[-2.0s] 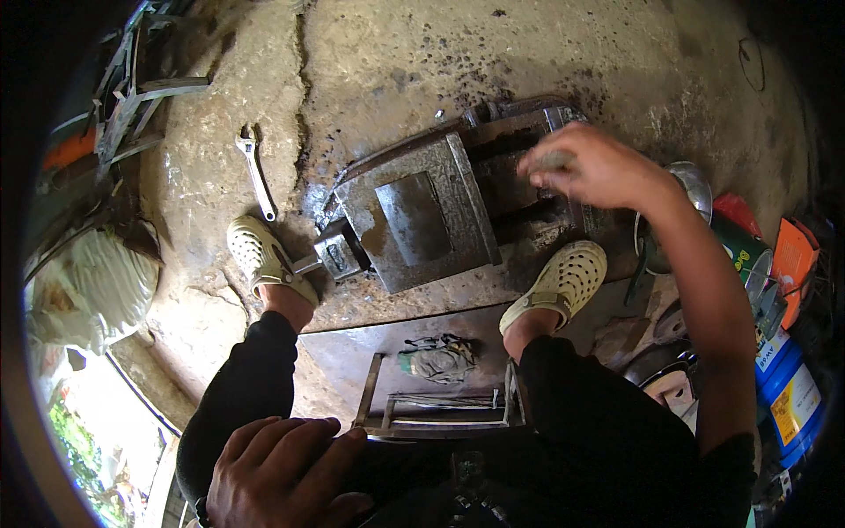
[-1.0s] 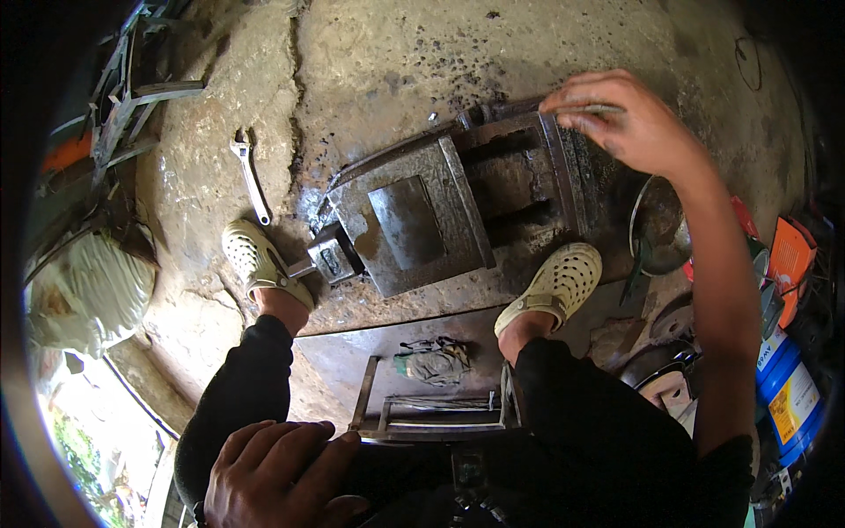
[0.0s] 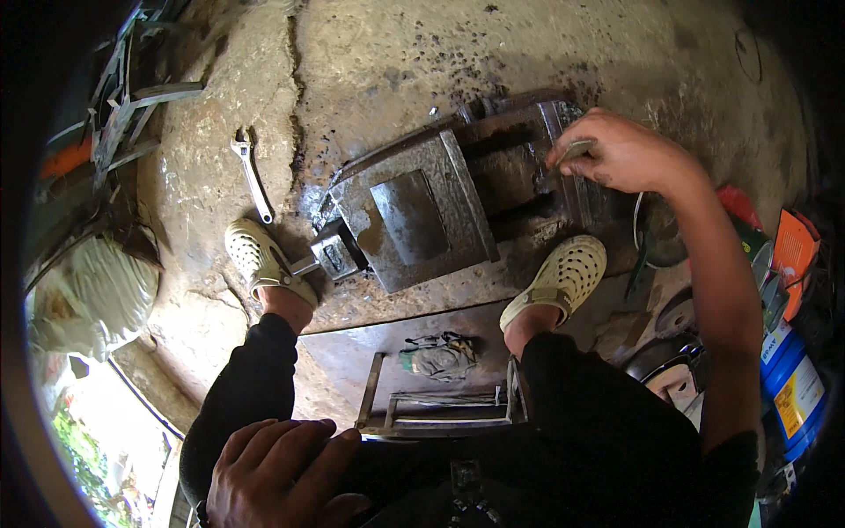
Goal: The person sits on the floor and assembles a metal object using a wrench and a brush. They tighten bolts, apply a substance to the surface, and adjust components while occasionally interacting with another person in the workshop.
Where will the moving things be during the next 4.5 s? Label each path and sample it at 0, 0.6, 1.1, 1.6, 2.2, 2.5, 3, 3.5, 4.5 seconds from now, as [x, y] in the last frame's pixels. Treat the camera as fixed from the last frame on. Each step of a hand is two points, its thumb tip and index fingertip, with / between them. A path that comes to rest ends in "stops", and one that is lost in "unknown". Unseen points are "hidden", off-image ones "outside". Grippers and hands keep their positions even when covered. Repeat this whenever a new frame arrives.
thin flat metal scraper blade: [568, 153] [690, 215] [670, 220] [677, 214] [663, 183] stops
dark sandpaper sheet: [409, 216] [409, 216] [409, 216] [409, 216] [394, 217] [498, 217] [593, 204] [625, 224] [651, 242]
left hand: [377, 503]/[341, 435] [343, 475]/[305, 410] [348, 436]/[341, 375] [374, 428]/[363, 360] [391, 235]/[366, 192] [460, 215]/[454, 205] [431, 191]/[393, 170] [351, 204]/[311, 195] [351, 202]/[324, 193]
right hand: [570, 152]/[555, 140] [707, 225]/[700, 215] [680, 251]/[674, 246] [681, 223]/[680, 214] [589, 201]/[585, 185] [542, 236]/[521, 170] [606, 227]/[582, 175] [620, 252]/[593, 221] [651, 261]/[661, 243]

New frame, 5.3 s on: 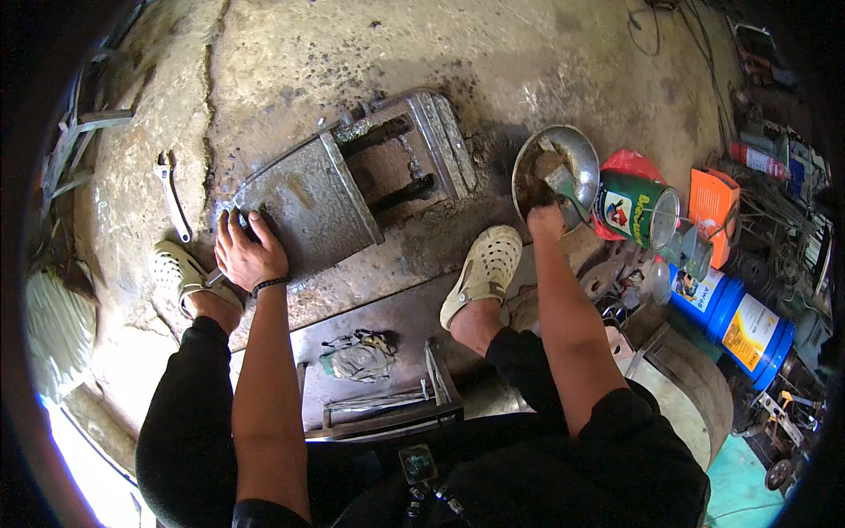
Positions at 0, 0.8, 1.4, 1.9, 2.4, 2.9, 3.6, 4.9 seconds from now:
dark sandpaper sheet: [536, 198] [541, 182] [429, 180] [418, 149] [430, 184] [411, 140] [414, 157] [434, 177]
left hand: [257, 209]/[235, 205] [271, 200]/[252, 193] [275, 204]/[255, 195] [274, 202]/[255, 192] [275, 204]/[256, 196] [275, 204]/[256, 194] [277, 203]/[256, 196] [280, 199]/[258, 193]
right hand: [534, 212]/[545, 203] [537, 190]/[540, 170] [418, 218]/[415, 182] [409, 193]/[406, 153] [420, 217]/[411, 180] [410, 190]/[402, 151] [412, 204]/[395, 164] [433, 181]/[432, 152]

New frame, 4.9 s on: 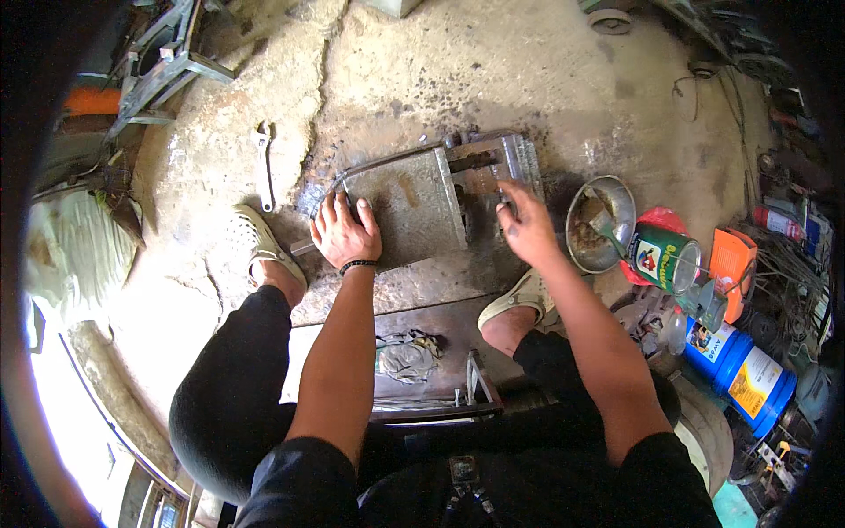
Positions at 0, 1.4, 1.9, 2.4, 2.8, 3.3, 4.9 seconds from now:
dark sandpaper sheet: [499, 205] [479, 222] stops
dirty grey work-glove rag: [408, 358] hidden [413, 357] [420, 359] [562, 312] [524, 318] [442, 271]
left hand: [363, 201]/[339, 193] [324, 177]/[321, 153] [406, 343]/[405, 323] [414, 344]/[412, 335] [510, 273]/[529, 247] [508, 242]/[554, 221] [444, 244]/[435, 237]
right hand: [502, 207]/[501, 184] [560, 398]/[567, 393] [750, 374]/[758, 358] [582, 283]/[590, 240] [605, 241]/[587, 217] [530, 286]/[568, 230] [525, 320]/[475, 298]

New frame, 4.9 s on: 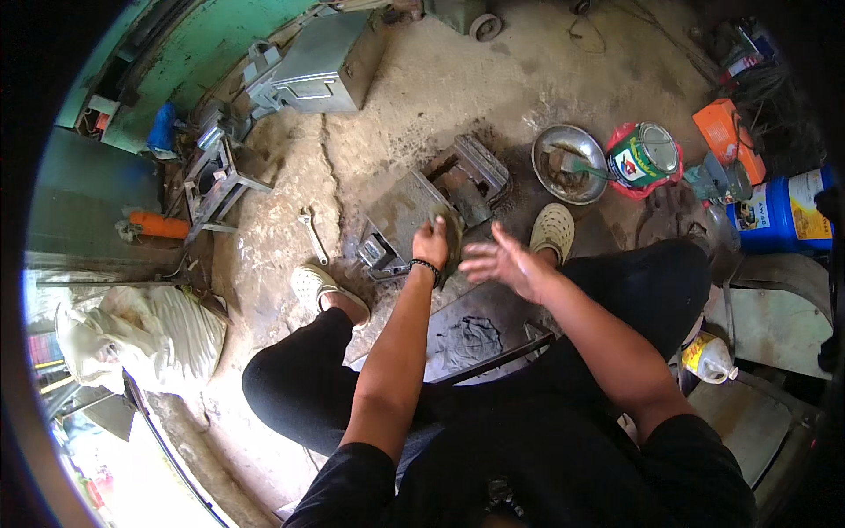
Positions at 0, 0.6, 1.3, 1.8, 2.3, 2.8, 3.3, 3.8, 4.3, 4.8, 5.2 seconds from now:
dark sandpaper sheet: [467, 201] [465, 189] [463, 186] [452, 176] [448, 172] [462, 189] [457, 179] [460, 173] [469, 188] [457, 182] [469, 183]
dirty grey work-glove rag: [450, 238] [456, 322] stops
left hand: [441, 217]/[440, 223] [370, 218]/[354, 221] [371, 224]/[355, 229] [372, 225]/[356, 228] [373, 224]/[357, 227] [373, 226]/[357, 228] [374, 226]/[358, 227] [373, 226]/[358, 227] [372, 226]/[357, 228] [371, 228]/[353, 232] [378, 233]/[362, 234]
right hand: [497, 217]/[472, 237] [483, 220]/[461, 197] [478, 215]/[459, 194] [472, 210]/[454, 192] [466, 205]/[449, 187] [473, 214]/[457, 194] [474, 210]/[459, 188] [473, 208]/[459, 183] [476, 213]/[462, 190] [470, 218]/[458, 199] [475, 208]/[460, 190]

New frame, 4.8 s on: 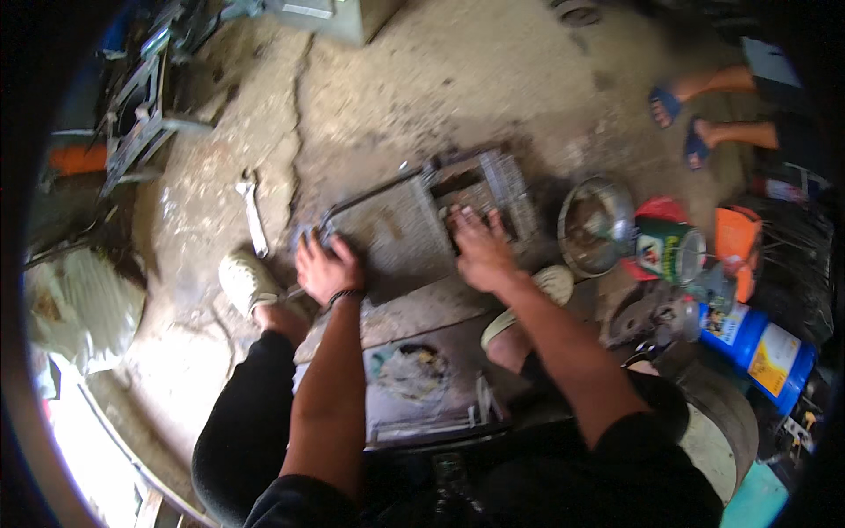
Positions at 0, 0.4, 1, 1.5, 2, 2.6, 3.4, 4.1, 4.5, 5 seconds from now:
dark sandpaper sheet: [469, 214] [485, 224] [470, 250] [479, 265] [466, 270] [469, 278] [495, 257] [480, 274] [474, 287] [458, 330]
left hand: [338, 238]/[312, 232] [344, 239]/[323, 231] [344, 233]/[323, 224] [344, 233]/[323, 225] [345, 233]/[325, 224] [344, 231]/[324, 223] [358, 225]/[335, 220] [341, 232]/[320, 226] stops
right hand: [467, 260]/[459, 227] [478, 254]/[467, 221] [470, 276]/[464, 238] [472, 290]/[468, 253] [466, 294]/[457, 259] [467, 303]/[460, 268] [501, 271]/[507, 245] [481, 254]/[477, 229] [472, 268]/[467, 246] [472, 334]/[458, 310]

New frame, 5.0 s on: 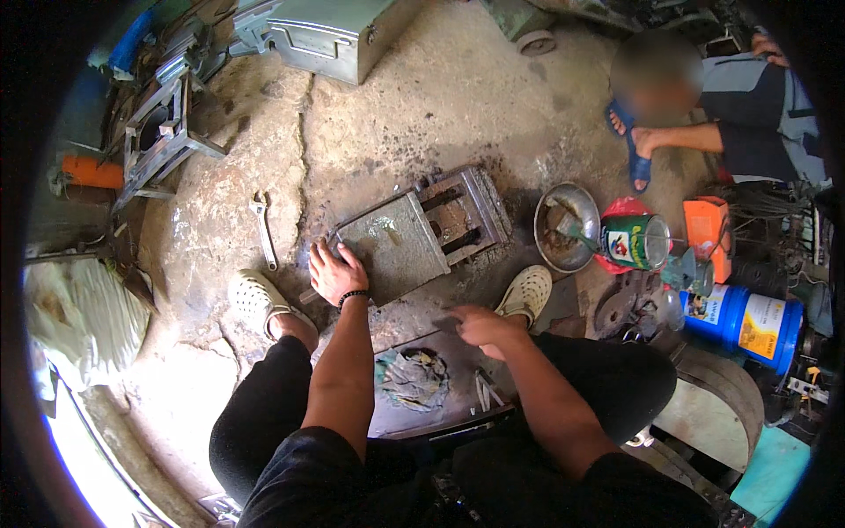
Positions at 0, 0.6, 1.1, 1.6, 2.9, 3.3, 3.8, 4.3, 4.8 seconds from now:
dark sandpaper sheet: [449, 325] [458, 248] [463, 282] [466, 279] [466, 279] [466, 279] [465, 273] [447, 276] [478, 267]
left hand: [341, 245]/[320, 240] [337, 246]/[315, 240] [326, 241]/[300, 237] [223, 289]/[191, 232] [235, 243]/[205, 207] [340, 308]/[318, 271] [323, 318]/[308, 291] [344, 309]/[327, 271] [368, 260]/[348, 218]
right hand: [463, 327]/[447, 308] [475, 289]/[460, 264] [463, 327]/[456, 312] [427, 292]/[423, 287] [441, 343]/[438, 337] [445, 342]/[442, 332] [447, 302]/[456, 268] [445, 271]/[470, 250] [490, 249]/[488, 234]

